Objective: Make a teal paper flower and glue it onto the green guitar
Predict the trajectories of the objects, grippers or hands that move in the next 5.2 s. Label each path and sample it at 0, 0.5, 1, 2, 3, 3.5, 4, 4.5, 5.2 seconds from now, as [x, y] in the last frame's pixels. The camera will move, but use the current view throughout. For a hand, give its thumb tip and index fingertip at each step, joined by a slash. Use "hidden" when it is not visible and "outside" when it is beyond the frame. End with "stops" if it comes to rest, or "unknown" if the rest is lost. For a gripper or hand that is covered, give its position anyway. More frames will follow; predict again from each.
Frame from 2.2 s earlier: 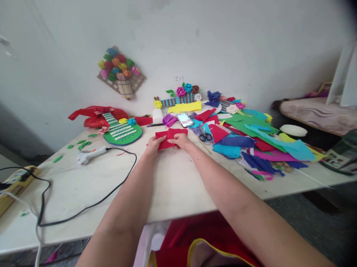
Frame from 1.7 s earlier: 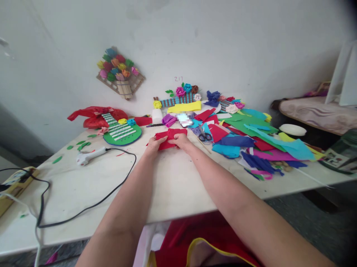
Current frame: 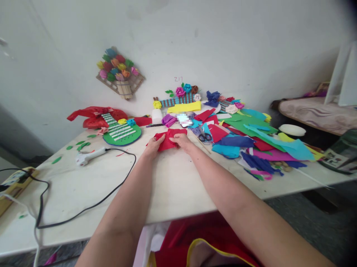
left hand: [166, 135]/[167, 137] [167, 136]/[167, 137] [167, 136]/[167, 136] [166, 137]/[166, 138] [170, 139]/[166, 143] [171, 141]/[166, 146] [172, 145]/[170, 146] stops

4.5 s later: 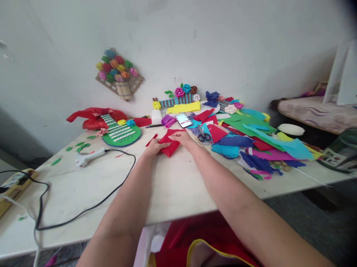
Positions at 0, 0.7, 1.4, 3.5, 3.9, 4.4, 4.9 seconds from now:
left hand: [171, 144]/[169, 145] [172, 147]/[170, 145] [167, 139]/[165, 137] [174, 152]/[171, 149] [174, 150]/[171, 149] [172, 146]/[170, 149] [171, 146]/[167, 149]
right hand: [168, 137]/[171, 138] [169, 137]/[172, 139] [173, 136]/[176, 139] [175, 146]/[176, 146] stops

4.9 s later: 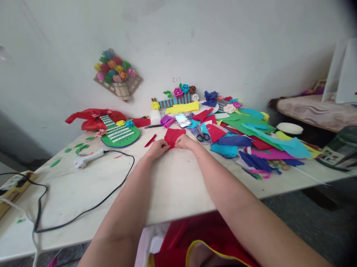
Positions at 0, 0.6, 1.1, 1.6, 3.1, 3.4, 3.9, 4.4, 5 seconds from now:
red crepe paper square: [171, 145] [171, 145] [170, 145] [169, 143] [168, 136] [169, 138] stops
left hand: [170, 146]/[166, 150] [168, 147]/[166, 149] [166, 148]/[169, 148] [170, 147]/[167, 143] [168, 139]/[166, 137] [170, 143]/[169, 141] [171, 146]/[171, 144] [166, 140]/[165, 143] [169, 144]/[167, 145]
right hand: [175, 146]/[176, 147] [174, 146]/[177, 146] [172, 146]/[177, 145] [173, 146]/[178, 142] [177, 128]/[175, 133] [171, 137]/[173, 138] [169, 143]/[171, 140] [171, 138]/[173, 137] [167, 139]/[173, 141]

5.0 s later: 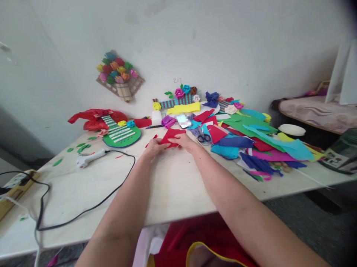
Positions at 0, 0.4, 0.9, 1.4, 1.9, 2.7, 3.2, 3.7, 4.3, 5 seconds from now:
left hand: [170, 145]/[168, 145] [169, 143]/[168, 145] [170, 142]/[165, 131] [172, 142]/[169, 138] [171, 141]/[167, 141] [166, 138]/[163, 139] [165, 136]/[163, 138] [166, 136]/[163, 138] [166, 136]/[158, 126] [157, 131]/[163, 134]
right hand: [168, 140]/[173, 142] [171, 140]/[172, 139] [172, 141]/[174, 139] [171, 140]/[174, 139] [172, 141]/[174, 139] [174, 133]/[173, 132] [169, 138]/[173, 137] [170, 137]/[174, 137] [175, 130]/[174, 132] [170, 141]/[172, 139]

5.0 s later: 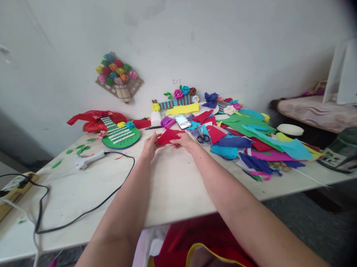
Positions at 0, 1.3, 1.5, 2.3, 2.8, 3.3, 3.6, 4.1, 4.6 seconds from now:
left hand: [157, 132]/[163, 135] [169, 142]/[166, 141] [167, 140]/[165, 141] [167, 143]/[164, 145] [167, 143]/[163, 145] [168, 144]/[165, 144] [167, 144]/[166, 142] [164, 144]/[164, 140] [162, 141]/[165, 141]

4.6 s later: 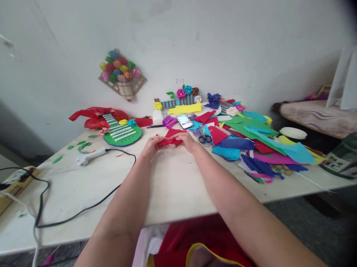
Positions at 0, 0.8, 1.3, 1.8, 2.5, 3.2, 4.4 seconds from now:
right hand: [175, 138]/[171, 139] [174, 132]/[172, 137] [169, 141]/[174, 143] [170, 136]/[173, 139] [172, 137]/[174, 141] [168, 140]/[171, 142] [166, 144]/[168, 146]

